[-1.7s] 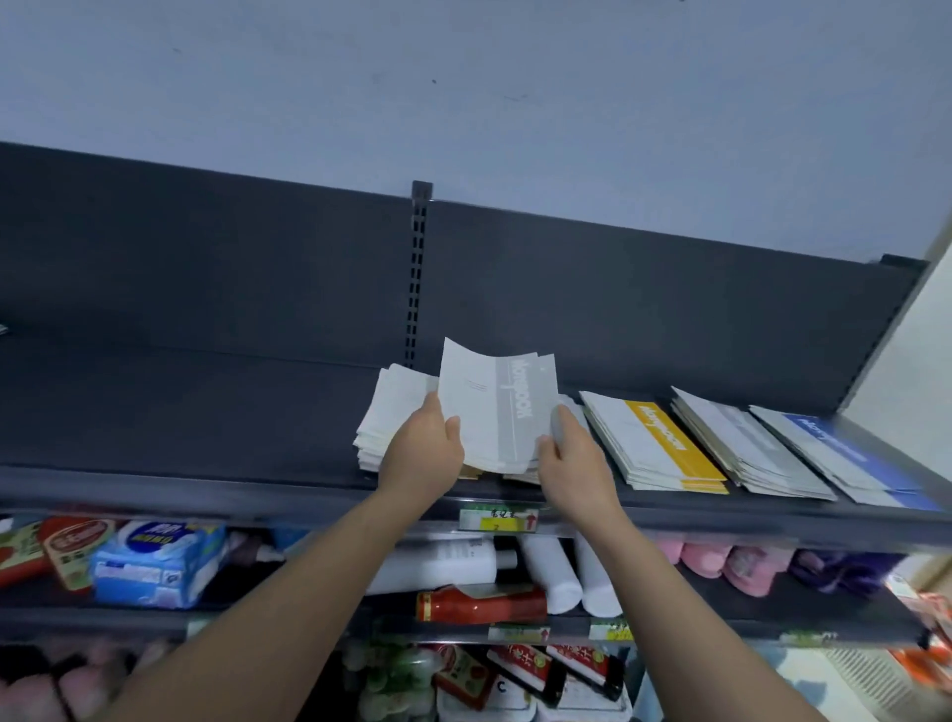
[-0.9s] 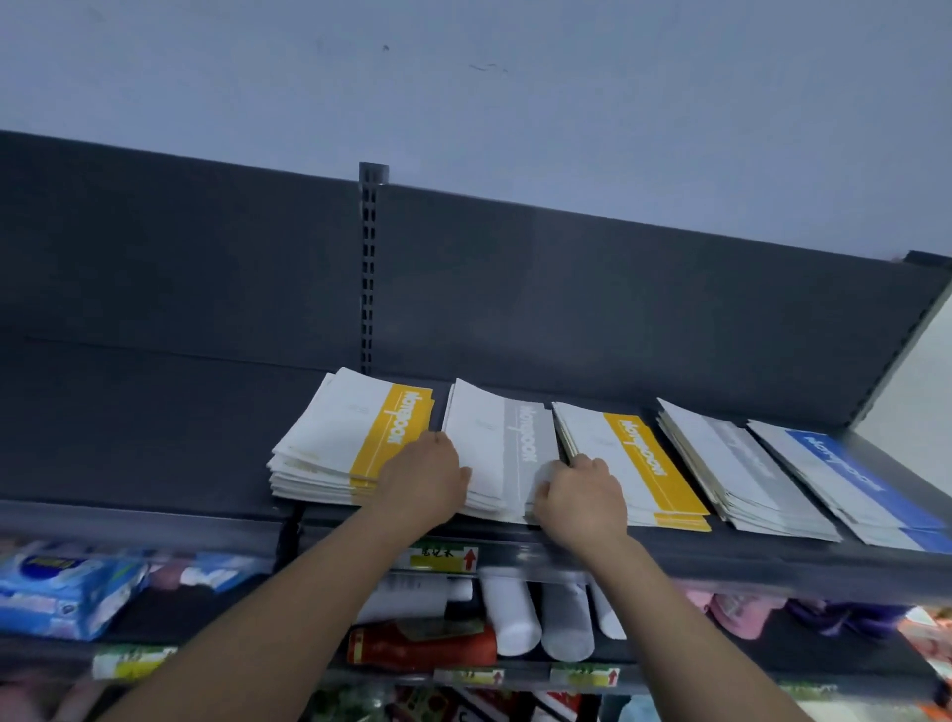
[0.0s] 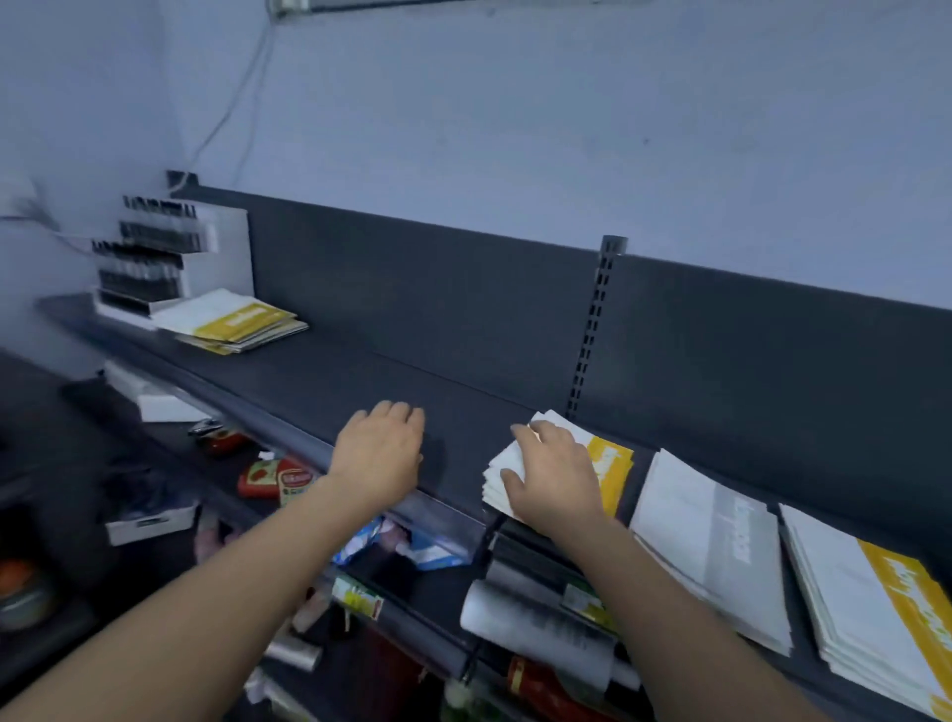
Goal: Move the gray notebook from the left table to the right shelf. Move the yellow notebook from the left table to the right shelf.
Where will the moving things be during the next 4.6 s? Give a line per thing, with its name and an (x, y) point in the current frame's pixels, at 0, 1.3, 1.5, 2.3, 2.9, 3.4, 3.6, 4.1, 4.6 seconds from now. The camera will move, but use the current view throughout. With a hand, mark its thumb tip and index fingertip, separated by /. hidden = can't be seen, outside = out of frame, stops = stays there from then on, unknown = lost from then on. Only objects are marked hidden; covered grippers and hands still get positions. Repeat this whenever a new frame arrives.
yellow notebook bunch: (223, 314) (223, 314) (223, 314) (221, 316) (214, 330) (228, 345) (240, 347) (287, 361) (358, 385)
left hand: (427, 447)/(420, 419) (161, 344)/(162, 328) (172, 330)/(167, 317) (183, 311)/(175, 308) (176, 325)/(174, 323) (186, 330)/(181, 331) (187, 330)/(191, 335) (212, 342)/(217, 353) (265, 361)/(281, 370)
right hand: (504, 462)/(513, 418) (224, 355)/(240, 329) (225, 345)/(242, 322) (185, 336)/(229, 312) (203, 328)/(237, 324) (220, 339)/(225, 342) (233, 342)/(237, 345) (277, 360)/(292, 359) (327, 388)/(342, 388)

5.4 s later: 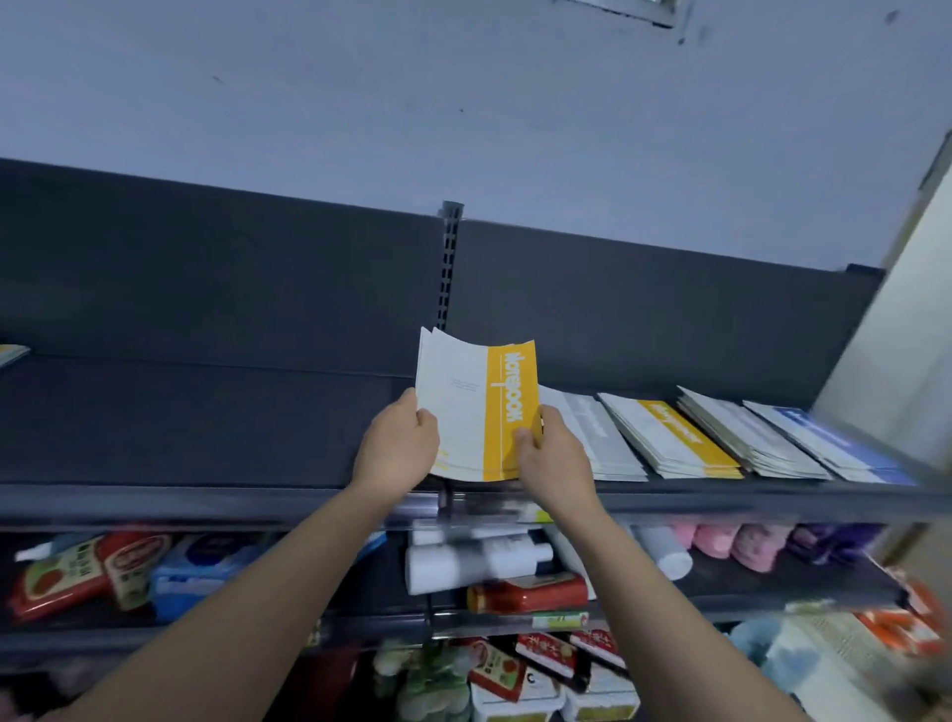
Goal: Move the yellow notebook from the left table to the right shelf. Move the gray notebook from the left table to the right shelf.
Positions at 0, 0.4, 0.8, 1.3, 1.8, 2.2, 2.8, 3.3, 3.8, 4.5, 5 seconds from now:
yellow notebook bunch: (478, 408) (571, 396) (633, 392) (664, 420) (657, 429) stops
left hand: (413, 413)/(427, 422) (518, 394)/(515, 402) (601, 389)/(588, 397) (651, 418)/(632, 419) (658, 421)/(630, 425) (597, 403)/(577, 386) (350, 427)/(323, 390) (3, 478)/outside outside outside outside
right hand: (525, 425)/(526, 426) (618, 407)/(618, 406) (684, 407)/(681, 409) (717, 425)/(717, 421) (710, 432)/(702, 426) (634, 401)/(633, 378) (423, 418)/(418, 368) (171, 444)/(174, 384) outside/(4, 377) outside outside

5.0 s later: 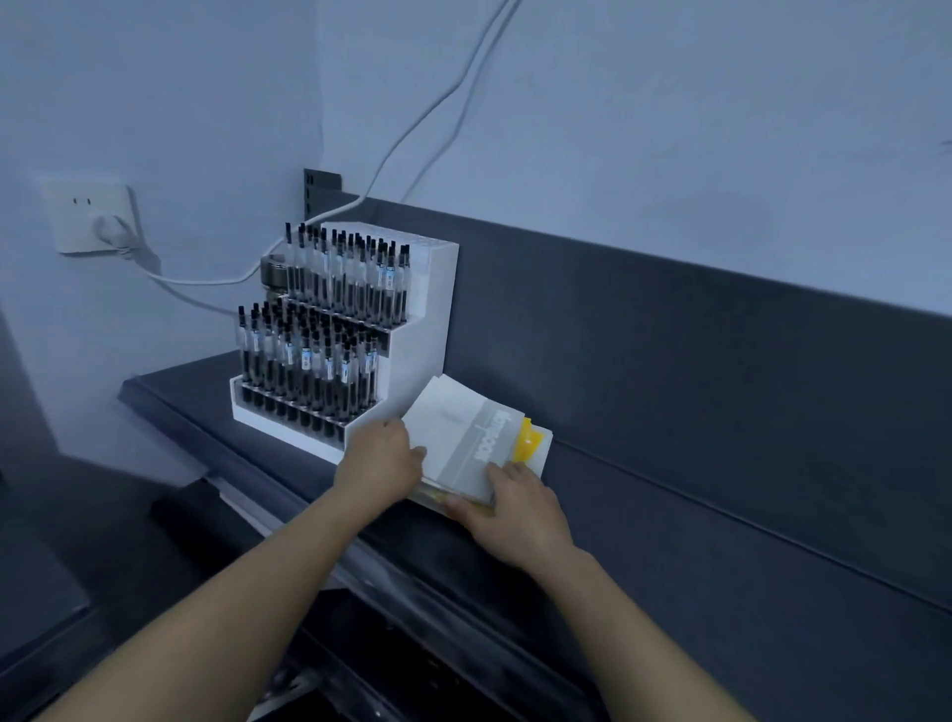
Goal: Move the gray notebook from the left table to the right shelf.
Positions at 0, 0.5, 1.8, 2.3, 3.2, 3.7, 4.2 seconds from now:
gray notebook bunch: (464, 438) (444, 450) (739, 710) outside hidden hidden hidden
left hand: (421, 440)/(398, 438) (404, 459)/(393, 433) outside/(650, 689) outside outside outside outside
right hand: (447, 492)/(483, 484) (444, 526)/(489, 452) outside outside unknown

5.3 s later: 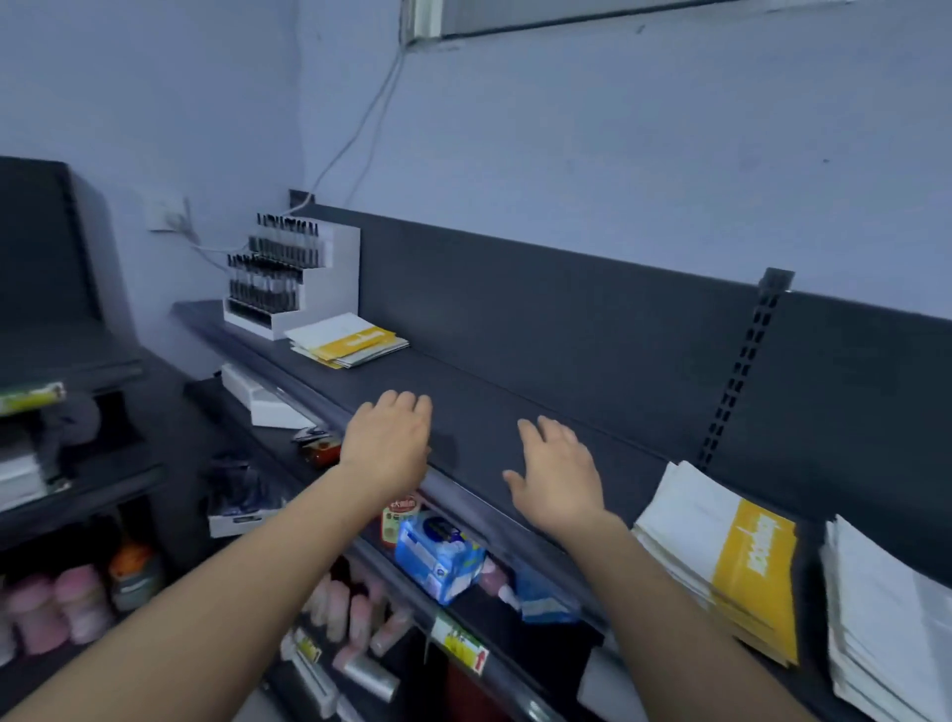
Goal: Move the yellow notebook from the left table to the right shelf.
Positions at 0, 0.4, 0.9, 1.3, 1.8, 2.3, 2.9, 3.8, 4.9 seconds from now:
yellow notebook bunch: (344, 338) (344, 338) (344, 338) (344, 338) (343, 338) (335, 344) (349, 340) (434, 398) (692, 512)
left hand: (433, 436)/(427, 398) (302, 395)/(310, 365) (274, 370)/(278, 349) (288, 340)/(286, 326) (306, 329)/(302, 329) (300, 332)/(302, 330) (300, 330)/(305, 330) (353, 381)/(369, 377) (605, 488)/(600, 503)
right hand: (504, 461)/(523, 410) (381, 415)/(402, 372) (334, 381)/(353, 352) (330, 356)/(346, 343) (314, 350)/(341, 347) (315, 357)/(340, 334) (335, 339)/(366, 357) (422, 407)/(430, 406) (737, 551)/(750, 567)

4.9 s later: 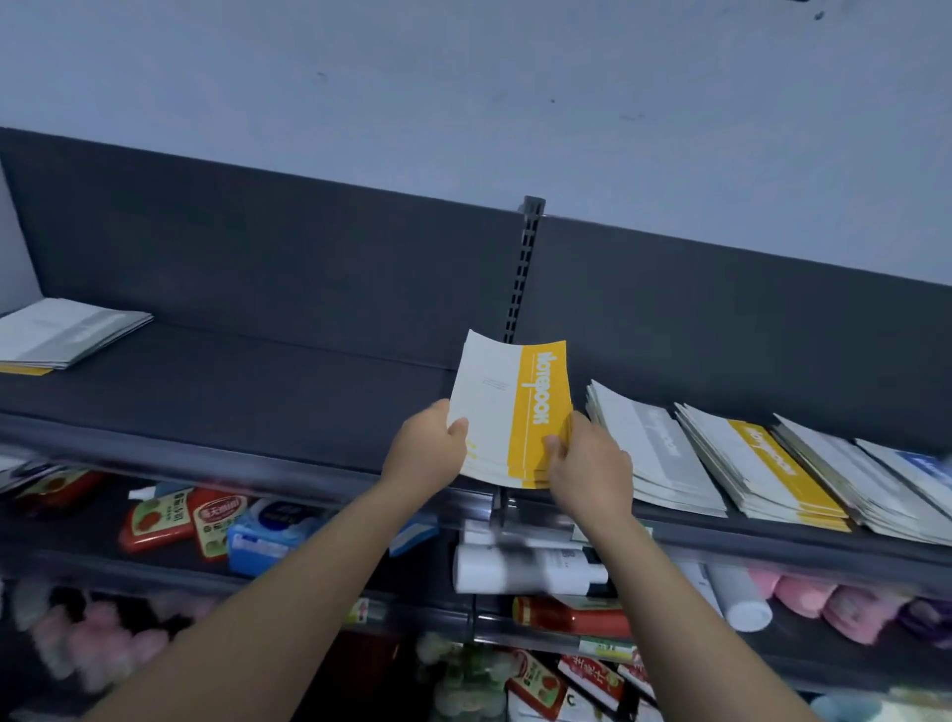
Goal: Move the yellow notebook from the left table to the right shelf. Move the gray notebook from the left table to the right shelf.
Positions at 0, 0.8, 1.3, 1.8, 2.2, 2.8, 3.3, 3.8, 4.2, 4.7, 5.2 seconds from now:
yellow notebook bunch: (510, 411) (528, 424) (514, 409) stops
gray notebook bunch: (62, 330) (62, 330) (62, 330) (62, 330) (62, 330) (62, 330) (62, 330) (74, 349) (55, 354) (33, 350) (68, 315)
left hand: (454, 416)/(450, 429) (492, 416)/(478, 427) (423, 394)/(404, 373) (207, 413)/(180, 365) outside outside outside outside outside outside outside
right hand: (557, 429)/(565, 436) (576, 435)/(575, 439) (497, 395)/(507, 365) (307, 405)/(317, 346) (131, 397)/(146, 336) (14, 380)/(38, 337) (28, 356)/(72, 341) (6, 362)/(50, 340) (28, 361)/(19, 333) (25, 343)/(38, 332) (27, 332)/(76, 313)

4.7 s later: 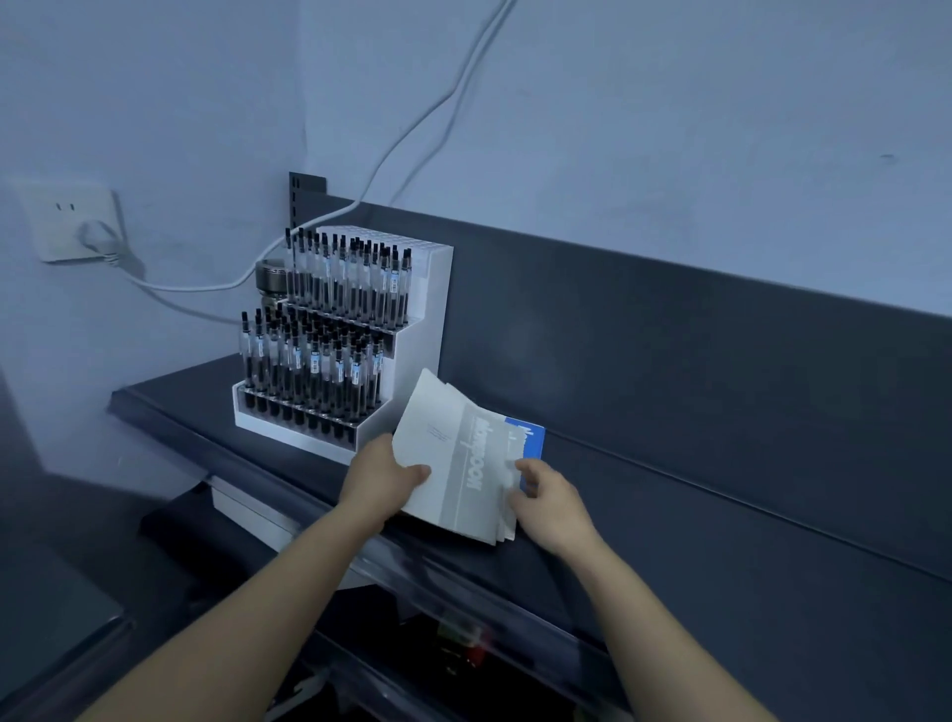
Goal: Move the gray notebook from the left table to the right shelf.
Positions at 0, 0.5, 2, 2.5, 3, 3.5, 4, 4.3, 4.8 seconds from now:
gray notebook bunch: (457, 459) (535, 449) outside hidden hidden outside outside hidden hidden
left hand: (426, 463)/(411, 445) (489, 473)/(485, 436) outside outside outside outside outside outside outside
right hand: (515, 488)/(509, 464) (557, 497)/(583, 466) outside unknown

